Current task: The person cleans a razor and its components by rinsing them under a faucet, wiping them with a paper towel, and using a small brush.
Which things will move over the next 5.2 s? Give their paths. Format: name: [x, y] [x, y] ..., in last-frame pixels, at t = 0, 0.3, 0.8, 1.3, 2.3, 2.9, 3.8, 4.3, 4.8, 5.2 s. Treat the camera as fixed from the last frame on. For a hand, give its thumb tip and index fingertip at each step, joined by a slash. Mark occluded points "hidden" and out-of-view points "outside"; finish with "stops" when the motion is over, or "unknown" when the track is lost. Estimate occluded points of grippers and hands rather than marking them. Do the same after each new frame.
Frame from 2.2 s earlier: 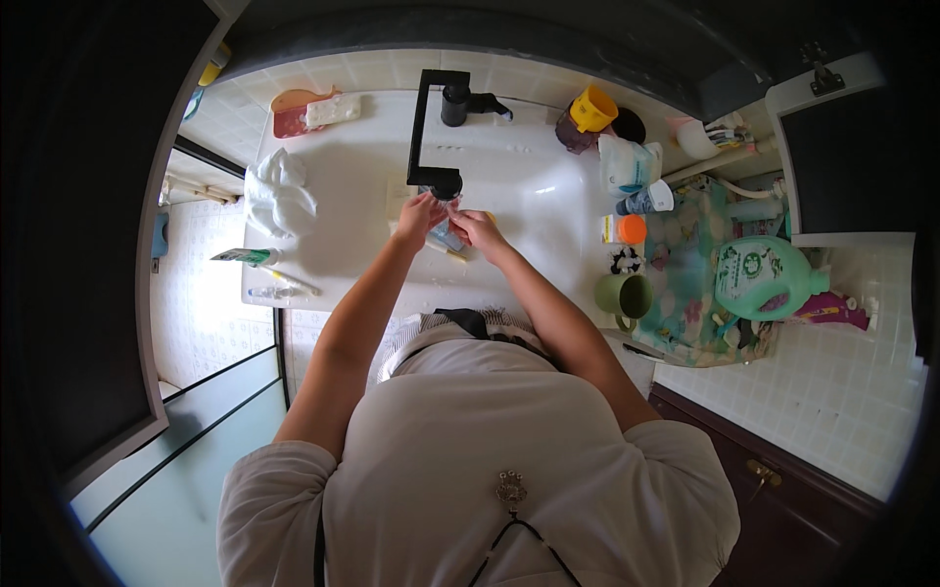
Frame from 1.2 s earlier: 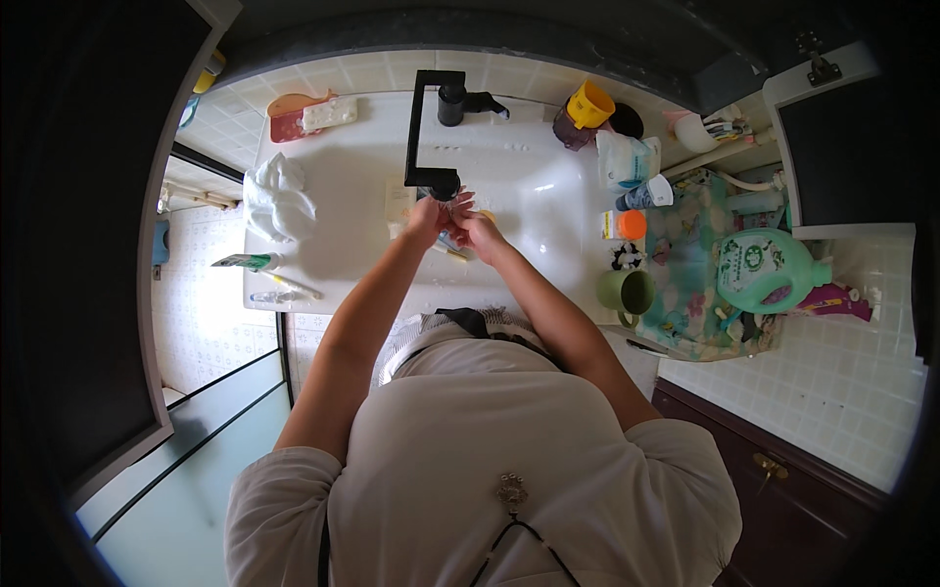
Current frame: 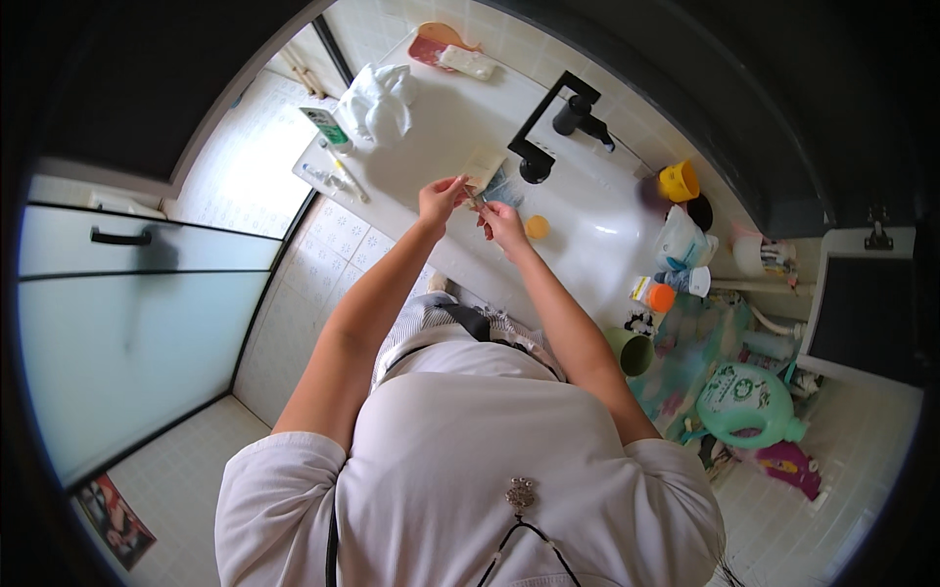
white and yellow toothbrush: [345, 172] [345, 172] [345, 172] [349, 169] [510, 149] [508, 155] [513, 154] [510, 171] [530, 179] [550, 175]
small thin metal tool: [474, 201] [445, 212] [350, 203] [348, 212] [473, 191] [468, 184] [473, 173] [482, 174] [496, 174] [469, 162]
left hand: [465, 178]/[467, 178] [444, 199]/[448, 196] [358, 207]/[367, 211] [346, 215]/[359, 224] [471, 192]/[470, 212] [467, 186]/[465, 206] [483, 183]/[478, 198] [501, 184]/[490, 191] [516, 190]/[503, 200] [500, 172]/[480, 175]
right hand: [479, 205]/[475, 213] [447, 209]/[443, 216] [379, 194]/[387, 187] [366, 193]/[376, 182] [516, 179]/[513, 184] [512, 173]/[513, 181] [510, 162]/[508, 177] [509, 175]/[509, 165] [532, 177]/[526, 178] [547, 173]/[539, 177]

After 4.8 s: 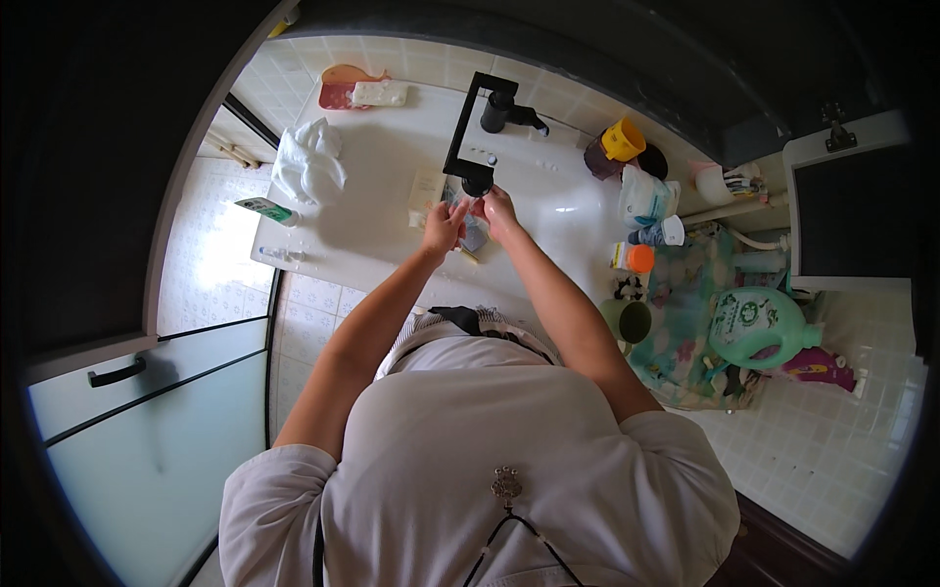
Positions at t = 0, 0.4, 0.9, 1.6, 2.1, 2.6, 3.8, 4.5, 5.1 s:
white and yellow toothbrush: [477, 188] [494, 179] [597, 183] [651, 164] [657, 171] stops
small thin metal tool: [442, 195] [413, 192] hidden hidden hidden hidden [282, 273] [409, 204] [431, 192]
small white cap piece: [292, 255] [292, 255] [292, 255] [292, 255] [292, 255] [292, 255] [300, 253] [453, 203] hidden
left hand: [467, 204]/[458, 218] [446, 191]/[428, 200] [471, 205]/[472, 214] [480, 197]/[481, 206] [470, 201]/[487, 208] [463, 199]/[469, 215] [288, 268]/[297, 264] [415, 207]/[429, 213] [438, 195]/[448, 205]
right hand: [478, 185]/[473, 187] [491, 177]/[485, 183] [602, 182]/[597, 181] [640, 164]/[650, 162] [576, 199]/[590, 186] [466, 192]/[460, 201] [301, 263]/[302, 244] [460, 181]/[451, 195] [473, 180]/[470, 186]

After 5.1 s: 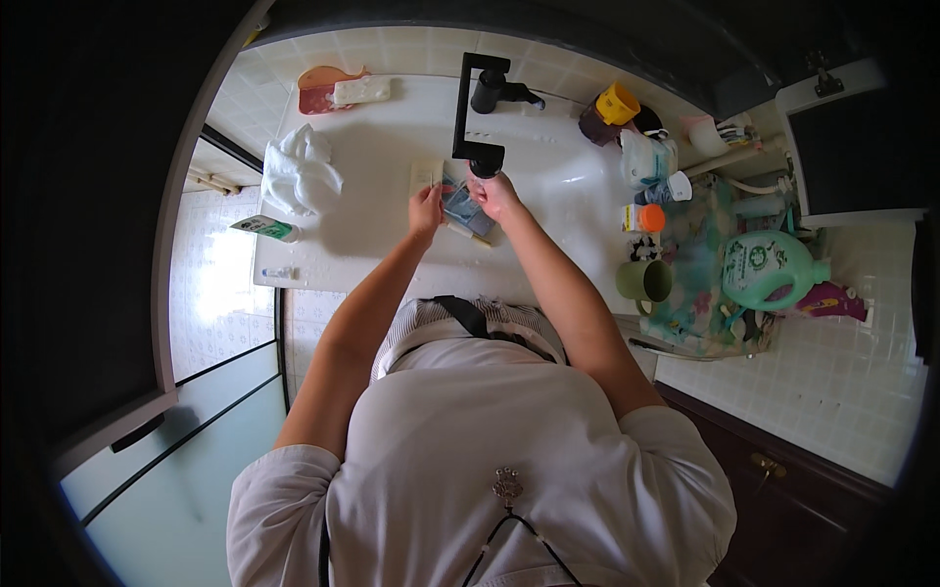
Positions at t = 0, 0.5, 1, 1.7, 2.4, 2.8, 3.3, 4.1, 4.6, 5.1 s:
small thin metal tool: [433, 182] [443, 173] [445, 171] [441, 172] [445, 173] [407, 194] [313, 252] [278, 313] [326, 236] [420, 190]
small white cap piece: hidden hidden [459, 170] hidden hidden hidden [334, 249] [288, 304] [342, 234] [437, 196]
small tube with blue tip: [278, 273] [278, 273] [278, 273] [278, 273] [278, 273] [278, 273] [278, 273] [290, 266] [389, 207] [481, 185]
left hand: [440, 184]/[452, 193] [447, 177]/[457, 186] [448, 176]/[459, 184] [444, 178]/[454, 187] [445, 178]/[456, 188] [414, 198]/[427, 196] [321, 248]/[338, 244] [280, 306]/[296, 296] [334, 232]/[354, 233] [428, 190]/[445, 202]
right hand: [474, 164]/[472, 171] [470, 156]/[472, 174] [466, 169]/[471, 178] [474, 167]/[474, 179] [471, 176]/[473, 189] [435, 176]/[426, 198] [353, 221]/[352, 224] [293, 273]/[289, 257] [385, 209]/[388, 211] [480, 163]/[479, 179]

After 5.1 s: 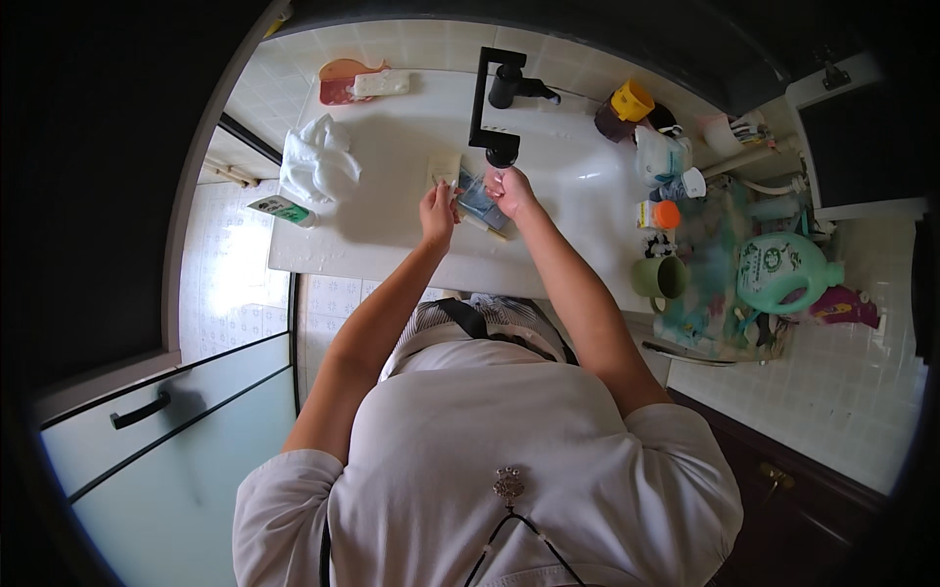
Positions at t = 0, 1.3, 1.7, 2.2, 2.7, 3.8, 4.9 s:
small thin metal tool: [436, 181] [416, 165] [429, 170] [455, 168] hidden hidden hidden
small white cap piece: [452, 185] [432, 164] [446, 169] [465, 165] hidden hidden hidden
small tube with blue tip: [496, 178] hidden [482, 176] [491, 178] [495, 189] [489, 191] [596, 256]
left hand: [444, 180]/[460, 193] [425, 166]/[440, 178] [438, 172]/[451, 183] [465, 174]/[467, 187] [499, 167]/[503, 175] [499, 173]/[494, 192] [610, 251]/[605, 264]
right hand: [496, 156]/[494, 171] [493, 129]/[484, 137] [478, 163]/[474, 165] [493, 155]/[485, 158] [513, 160]/[497, 163] [500, 168]/[486, 180] [613, 242]/[597, 243]

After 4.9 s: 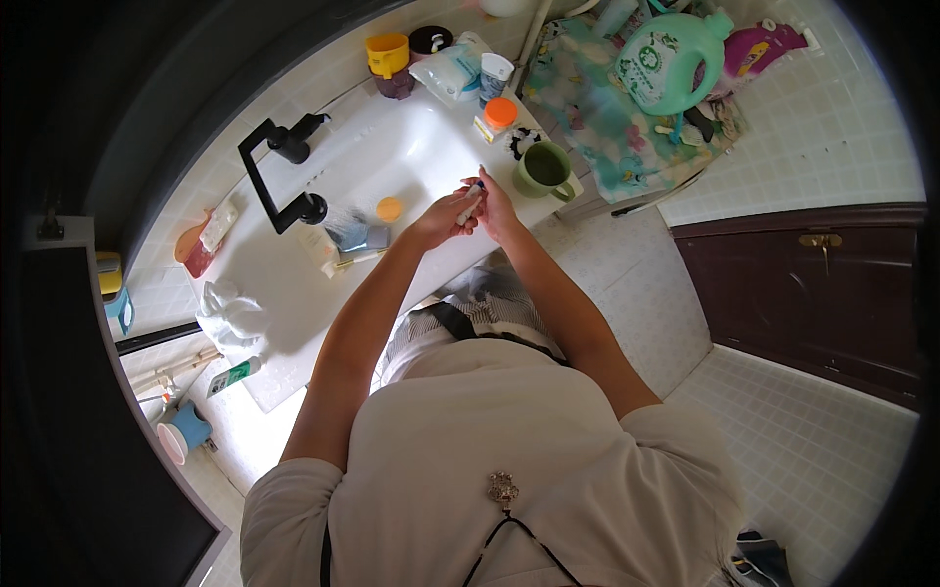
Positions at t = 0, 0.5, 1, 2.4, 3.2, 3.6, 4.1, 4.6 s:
small thin metal tool: hidden [474, 162] [490, 159] [497, 166] stops
small white cap piece: hidden [492, 188] hidden hidden [515, 174] stops
small tube with blue tip: [470, 203] [482, 169] [496, 166] [503, 163] stops
slim gold and white brush pen: [360, 258] [360, 258] [360, 258] [360, 258] [360, 258] [360, 258] [359, 264] [355, 222]
left hand: [474, 190]/[481, 203] [489, 172]/[493, 174] [500, 174]/[502, 175] [498, 174]/[494, 163] [471, 184]/[479, 174] [391, 230]/[395, 223] [344, 279]/[346, 273] [340, 250]/[343, 243]
right hand: [477, 176]/[464, 189] [502, 181]/[492, 180] [492, 200]/[502, 173] [504, 212]/[503, 180] [485, 203]/[485, 179] [405, 236]/[396, 225] [376, 266]/[374, 254] [336, 211]/[341, 213]

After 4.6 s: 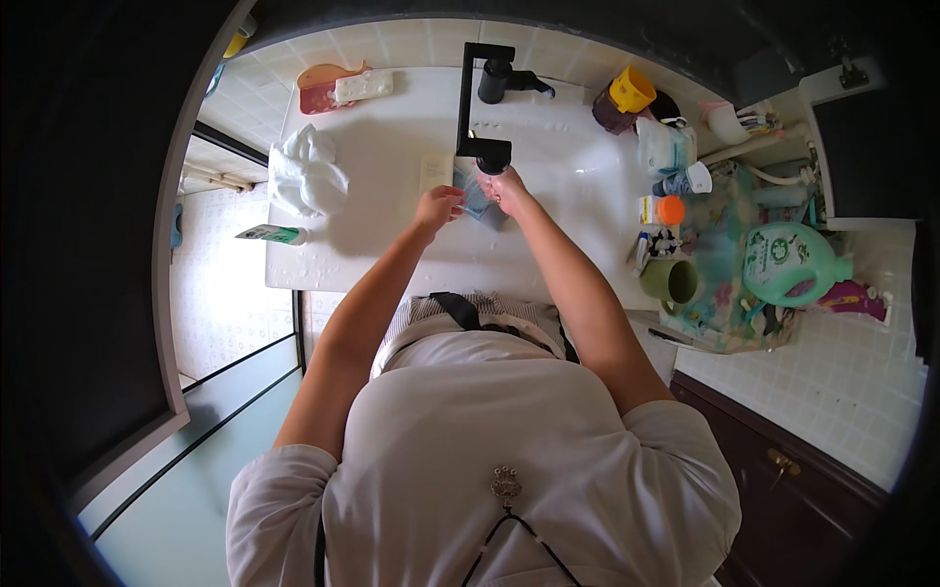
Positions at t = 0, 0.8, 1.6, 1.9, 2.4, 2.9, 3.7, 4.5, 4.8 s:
slim gold and white brush pen: [488, 188] [487, 198] [507, 208] [553, 211] [605, 234] [571, 174] [403, 239] [376, 210] [420, 208]
left hand: [457, 199]/[463, 195] [472, 155]/[477, 162] [509, 170]/[515, 171] [560, 192]/[562, 192] [611, 232]/[608, 234] [577, 181]/[575, 176] [413, 240]/[414, 240] [387, 232]/[381, 230] [439, 217]/[436, 216]
right hand: [481, 165]/[483, 171] [482, 172]/[476, 186] [511, 192]/[504, 197] [560, 215]/[552, 216] [602, 250]/[600, 246] [569, 207]/[574, 202] [432, 257]/[432, 249] [393, 236]/[397, 232] [443, 220]/[449, 214]

